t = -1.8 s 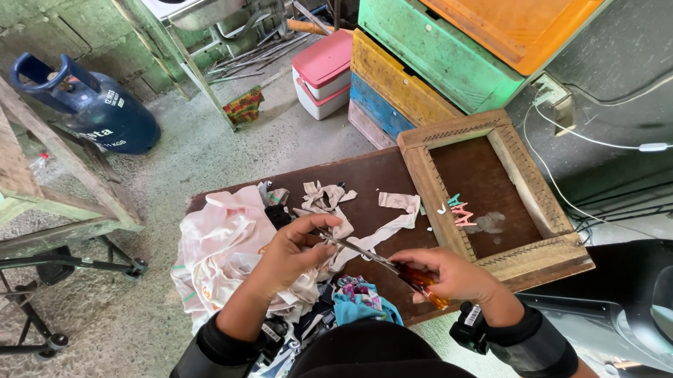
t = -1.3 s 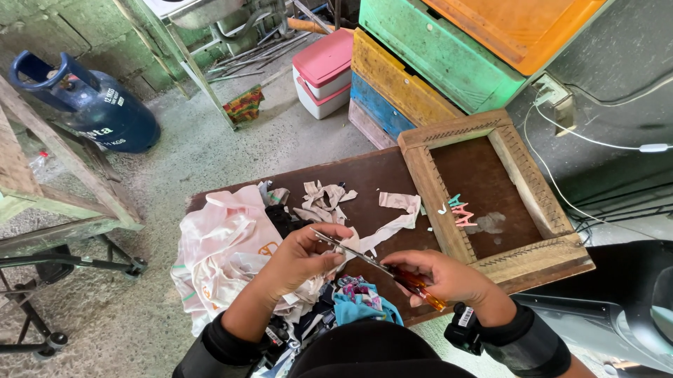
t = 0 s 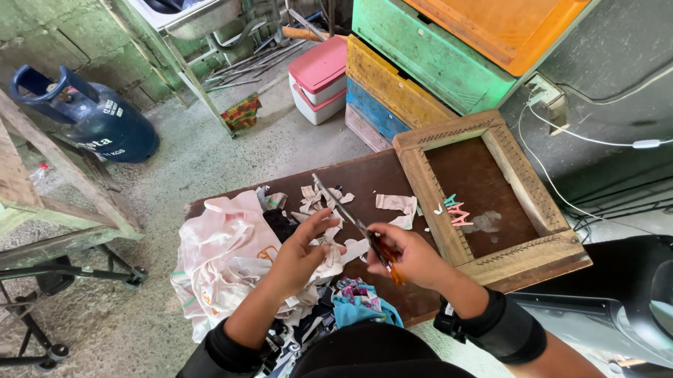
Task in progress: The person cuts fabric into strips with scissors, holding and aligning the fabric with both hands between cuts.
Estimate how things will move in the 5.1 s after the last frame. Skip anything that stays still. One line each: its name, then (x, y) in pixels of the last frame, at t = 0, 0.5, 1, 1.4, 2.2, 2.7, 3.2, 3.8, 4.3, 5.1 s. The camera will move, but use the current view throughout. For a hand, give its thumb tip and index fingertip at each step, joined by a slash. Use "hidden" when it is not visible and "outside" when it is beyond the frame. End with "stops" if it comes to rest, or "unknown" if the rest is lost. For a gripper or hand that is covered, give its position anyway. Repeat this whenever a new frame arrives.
orange-handled scissors: (365, 232) (358, 222) (373, 208) (370, 208) (351, 229) (354, 249) (361, 227) (375, 222) (398, 272) (378, 283)
long pale pink fabric strip: (334, 256) (342, 255) (341, 253) (347, 248) (349, 259) (338, 262) (349, 264) (360, 256) (334, 263) (339, 264)
left hand: (325, 250)/(329, 211) (329, 254)/(338, 209) (338, 246)/(342, 238) (346, 245)/(346, 234) (336, 280)/(343, 273) (327, 292)/(329, 292) (359, 266)/(359, 261) (356, 265)/(364, 250) (328, 261)/(335, 236) (336, 281)/(346, 258)
right hand: (371, 277)/(364, 236) (358, 251)/(358, 217) (367, 244)/(365, 210) (361, 247)/(362, 211) (363, 259)/(357, 229) (370, 280)/(362, 254) (368, 265)/(368, 228) (383, 251)/(379, 214) (417, 307)/(401, 268) (394, 315)/(373, 275)

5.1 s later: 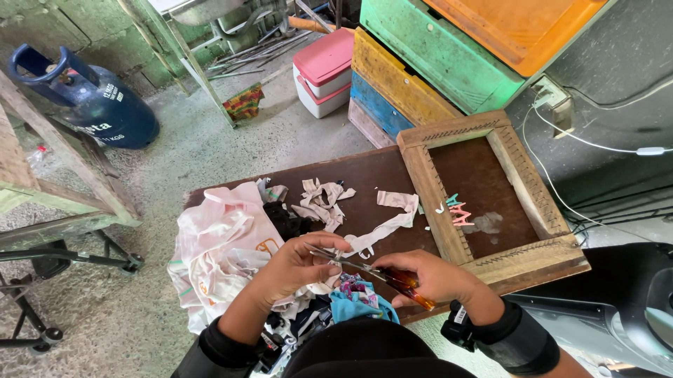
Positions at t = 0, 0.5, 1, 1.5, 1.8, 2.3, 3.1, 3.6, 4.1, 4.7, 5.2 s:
orange-handled scissors: (376, 275) (381, 280) (381, 280) (417, 267) (412, 273) (406, 274) stops
long pale pink fabric strip: (339, 255) (339, 255) (342, 255) (323, 247) (328, 242) (348, 251) (328, 266) (326, 231) (291, 231) (357, 232) (300, 236)
left hand: (335, 272)/(346, 250) (335, 272)/(346, 250) (339, 267)/(349, 242) (314, 232)/(313, 226) (314, 237)/(327, 221) (334, 270)/(357, 251) (257, 249)/(259, 245) (252, 234)/(262, 243) (92, 272)/(117, 282) (356, 247)/(347, 242) (157, 240)/(163, 257)
right hand: (392, 307)/(372, 268) (395, 312)/(380, 280) (392, 314)/(378, 278) (417, 290)/(426, 268) (423, 311)/(428, 285) (357, 270)/(343, 244) (404, 240)/(393, 239) (402, 237)/(390, 229) (451, 203)/(447, 203) (364, 222)/(360, 223) (437, 220)/(428, 221)

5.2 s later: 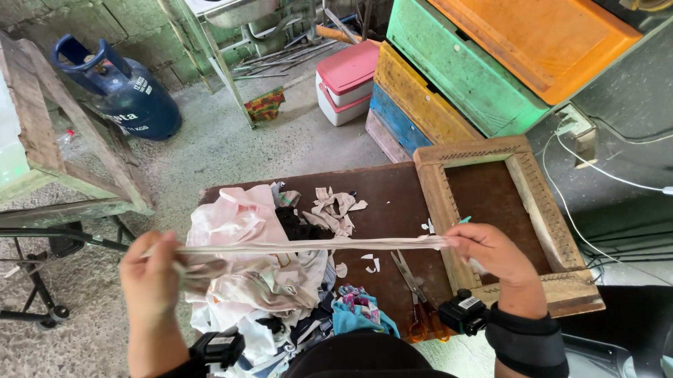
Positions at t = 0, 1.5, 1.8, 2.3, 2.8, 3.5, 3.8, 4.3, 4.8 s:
long pale pink fabric strip: (310, 246) (350, 244) (356, 248) (397, 237) (405, 241) (419, 244) (369, 279) (426, 252) (391, 242)
left hand: (171, 236)/(175, 253) (258, 261)/(263, 261) (350, 261)/(351, 252) (347, 287)/(353, 266) (335, 267)/(344, 259) (303, 265)/(305, 267) (348, 272)/(362, 258) (274, 262)/(282, 265) (304, 266)/(314, 255)
right hand: (450, 245)/(441, 245) (462, 225)/(456, 232) (352, 269)/(345, 201) (449, 201)/(441, 196) (447, 229)/(440, 194) (454, 248)/(451, 232) (382, 272)/(373, 265) (523, 218)/(519, 213) (441, 224)/(434, 217)

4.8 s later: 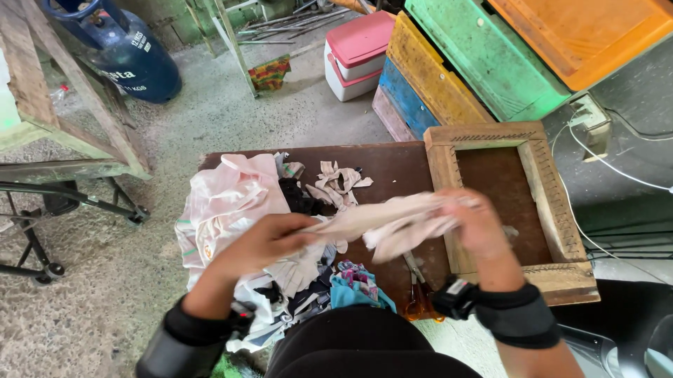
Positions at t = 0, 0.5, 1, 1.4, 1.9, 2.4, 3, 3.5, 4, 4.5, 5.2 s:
long pale pink fabric strip: (397, 222) (386, 220) (433, 213) (363, 269) (389, 267) (397, 294) (390, 251) (395, 234) (396, 236) (385, 235) (395, 234)
turquoise patterned fabric strip: (359, 288) (359, 288) (359, 288) (359, 288) (359, 288) (359, 288) (359, 288) (365, 298) (361, 284) (339, 256) (348, 214)
left hand: (308, 241)/(318, 230) (333, 244)/(337, 242) (251, 240)/(261, 235) (350, 259)/(348, 258) (340, 262)/(341, 260) (342, 289)/(339, 289) (365, 291)/(362, 283) (361, 295)/(366, 270) (360, 271)/(363, 259) (296, 275)/(298, 263) (239, 257)/(244, 262)
right hand: (449, 207)/(443, 199) (402, 234)/(397, 199) (480, 202)/(479, 210) (363, 268)/(358, 253) (392, 266)/(392, 265) (405, 291)/(398, 284) (410, 262)/(399, 235) (427, 231)/(417, 228) (408, 257)/(396, 246) (394, 253)/(394, 248) (469, 188)/(471, 178)

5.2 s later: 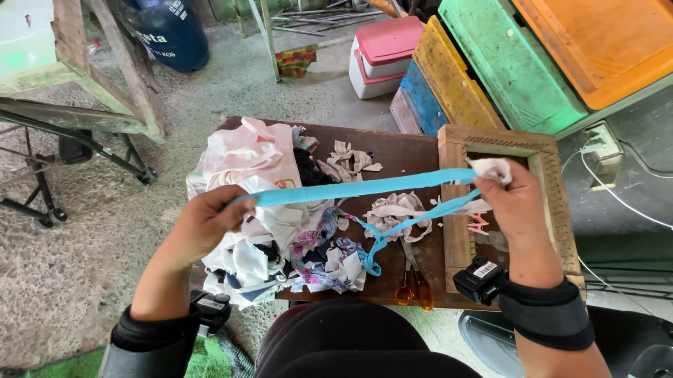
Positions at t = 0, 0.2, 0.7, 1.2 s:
turquoise patterned fabric strip: (357, 189) (344, 190) (345, 215) (358, 235)
left hand: (250, 205)/(253, 213) (210, 190)/(219, 198) (324, 229)/(326, 215) (374, 209)/(382, 213)
right hand: (479, 179)/(482, 170) (461, 189)/(462, 176) (400, 239)/(391, 230) (391, 239)/(380, 236)

